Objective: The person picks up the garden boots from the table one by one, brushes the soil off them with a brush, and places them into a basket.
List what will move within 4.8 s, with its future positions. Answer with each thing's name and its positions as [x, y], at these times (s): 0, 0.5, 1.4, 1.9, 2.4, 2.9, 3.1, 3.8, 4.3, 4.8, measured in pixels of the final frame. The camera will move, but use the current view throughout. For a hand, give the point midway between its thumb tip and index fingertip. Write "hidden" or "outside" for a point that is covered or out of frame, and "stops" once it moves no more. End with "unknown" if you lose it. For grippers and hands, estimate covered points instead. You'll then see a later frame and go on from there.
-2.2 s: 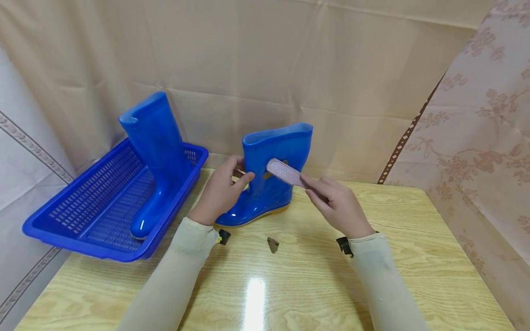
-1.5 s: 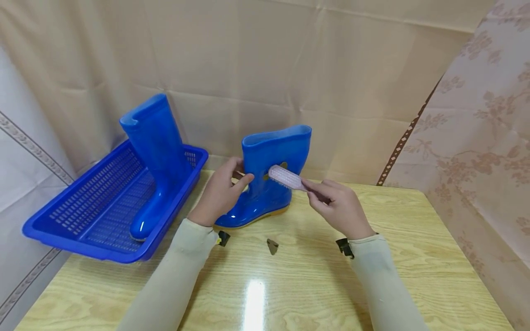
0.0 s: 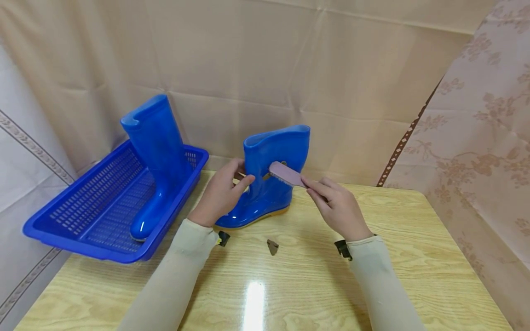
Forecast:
pink cleaning brush: [294, 177] [298, 181] [303, 174] [308, 172] [298, 177] [302, 180] [304, 181] [299, 183] [294, 197] [293, 188]
long brown soil clump: [267, 176] [267, 176] [267, 176] [267, 176] [267, 176] [267, 176] [267, 176] [272, 184] [286, 227] [286, 227]
right hand: [306, 186] [310, 186] [314, 181] [321, 179] [309, 185] [314, 187] [315, 188] [309, 190] [302, 199] [302, 193]

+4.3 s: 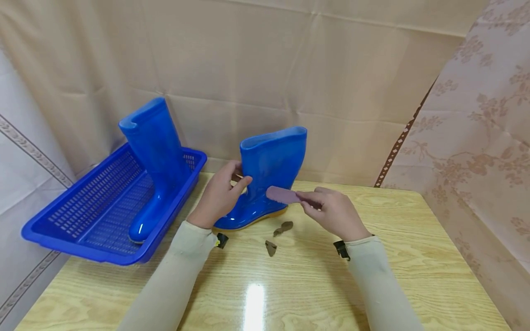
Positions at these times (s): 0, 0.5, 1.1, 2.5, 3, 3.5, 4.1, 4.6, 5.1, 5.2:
pink cleaning brush: [291, 198] [290, 189] [296, 189] [323, 164] [325, 163] [325, 162] [320, 166] stops
left hand: [250, 173] [250, 172] [250, 173] [251, 182] [252, 183] [248, 183] [249, 182] [256, 189] [260, 195] [260, 195]
right hand: [299, 200] [299, 194] [312, 201] [329, 186] [330, 184] [329, 183] [326, 186] stops

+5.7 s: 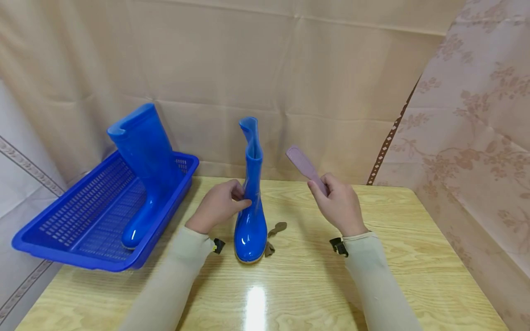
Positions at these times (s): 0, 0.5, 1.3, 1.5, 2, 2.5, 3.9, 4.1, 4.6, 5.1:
blue rubber boot: [253, 194] [255, 194] [243, 186] [240, 187] [237, 188] [244, 184] [245, 183] [244, 183] [247, 186] [243, 181]
left hand: [249, 199] [249, 203] [243, 199] [224, 182] [216, 174] [219, 172] [226, 177] [228, 180] [222, 173] [208, 160]

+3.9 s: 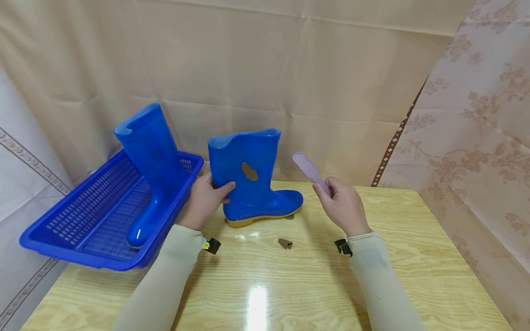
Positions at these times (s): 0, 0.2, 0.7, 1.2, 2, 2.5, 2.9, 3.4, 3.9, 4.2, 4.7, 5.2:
pink cleaning brush: [312, 173] [313, 172] [312, 172] [312, 173] [305, 174] [296, 179] [292, 180] [266, 177] [261, 176] [267, 180] [259, 176] [265, 182]
left hand: [231, 178] [233, 180] [227, 173] [214, 160] [218, 159] [216, 159] [216, 155] [219, 157] stops
right hand: [319, 190] [319, 189] [319, 190] [319, 190] [314, 191] [306, 189] [303, 190] [276, 183] [269, 181] [275, 186] [269, 183] [272, 187]

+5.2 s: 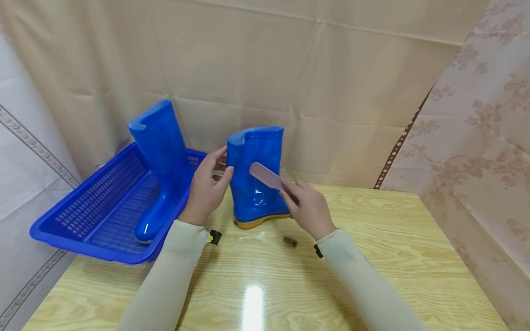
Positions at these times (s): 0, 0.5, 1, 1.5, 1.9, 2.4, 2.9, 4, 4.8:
pink cleaning brush: [273, 181] [274, 181] [270, 176] [281, 188] [269, 181] [279, 186] [280, 191] [284, 197] [287, 200]
oval brown soil clump: hidden hidden hidden [258, 172] hidden hidden hidden [267, 181] [268, 184]
right hand: [280, 186] [282, 189] [278, 182] [289, 192] [279, 188] [285, 192] [288, 198] [292, 203] [295, 207]

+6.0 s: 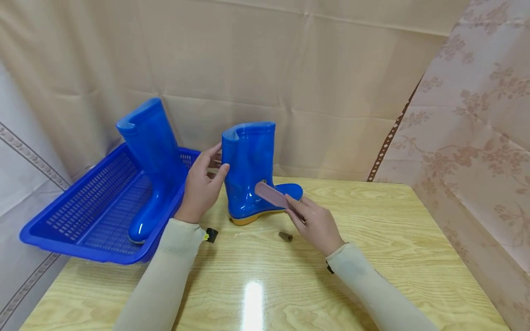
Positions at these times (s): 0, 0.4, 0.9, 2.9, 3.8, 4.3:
pink cleaning brush: [279, 199] [284, 203] [291, 203] [315, 181] [345, 208] [344, 210]
oval brown soil clump: [263, 182] [279, 230] [301, 301] stops
right hand: [286, 205] [291, 210] [299, 209] [324, 192] [353, 218] [349, 228]

